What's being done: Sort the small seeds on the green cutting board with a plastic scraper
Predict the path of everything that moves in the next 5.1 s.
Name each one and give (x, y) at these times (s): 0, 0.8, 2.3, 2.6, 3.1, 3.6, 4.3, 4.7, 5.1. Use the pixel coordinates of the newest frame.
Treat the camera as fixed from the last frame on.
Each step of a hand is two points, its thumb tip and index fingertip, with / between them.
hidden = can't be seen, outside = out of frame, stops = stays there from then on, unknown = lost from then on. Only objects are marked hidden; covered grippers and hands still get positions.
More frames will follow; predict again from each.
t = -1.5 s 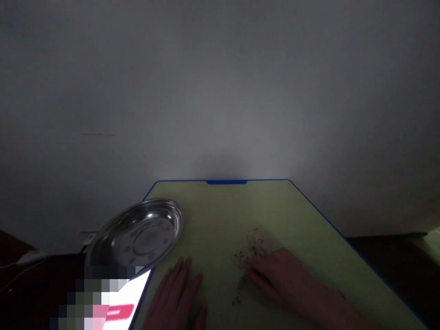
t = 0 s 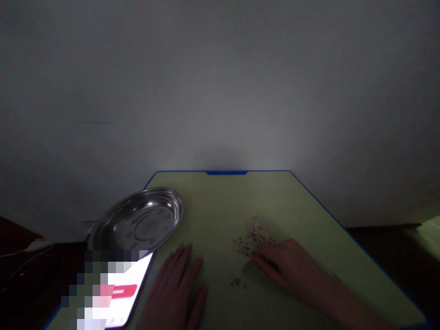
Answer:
small clear plastic scraper: (248, 266) (246, 269) (242, 279) (250, 278) (246, 272) (250, 272) (243, 288) (256, 275) (251, 270)
right hand: (256, 258)/(262, 267) (255, 263)/(261, 274) (252, 268)/(259, 279) (260, 266)/(267, 278) (256, 260)/(262, 270) (258, 264)/(264, 276) (252, 278)/(263, 295) (266, 266)/(275, 282) (259, 262)/(270, 277)

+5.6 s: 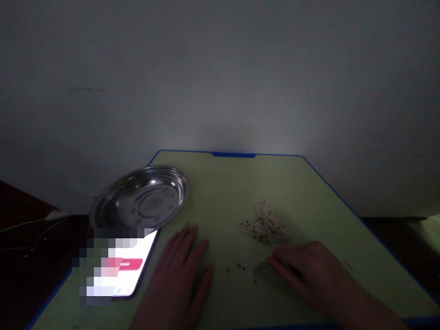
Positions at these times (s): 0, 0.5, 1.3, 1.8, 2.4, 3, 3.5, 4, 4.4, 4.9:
small clear plastic scraper: (261, 269) (252, 263) (255, 256) (254, 262) (262, 255) (261, 261) (265, 263) (260, 263) (251, 262) (259, 265)
right hand: (271, 260)/(280, 275) (263, 256)/(271, 272) (263, 251)/(273, 266) (263, 254)/(271, 269) (271, 245)/(281, 260) (273, 253)/(281, 268) (274, 258)/(282, 272) (271, 254)/(279, 269) (260, 253)/(268, 267) (269, 255)/(277, 271)

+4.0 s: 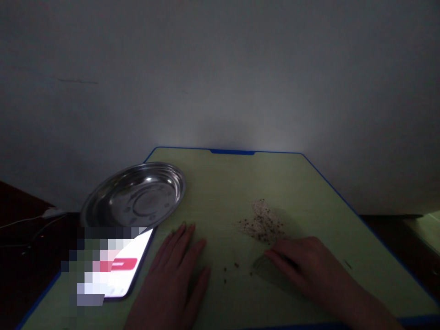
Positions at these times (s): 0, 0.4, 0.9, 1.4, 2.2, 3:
small clear plastic scraper: (258, 262) (249, 261) (257, 264) (249, 258) (240, 244) (224, 249)
left hand: (205, 271)/(205, 241) (204, 272)/(204, 243) (205, 273)/(205, 243) (205, 273)/(206, 244) (203, 269)/(205, 243) (192, 265)/(201, 240)
right hand: (269, 253)/(277, 268) (258, 252)/(266, 267) (267, 255)/(275, 270) (259, 249)/(267, 264) (250, 236)/(258, 245) (235, 236)/(246, 242)

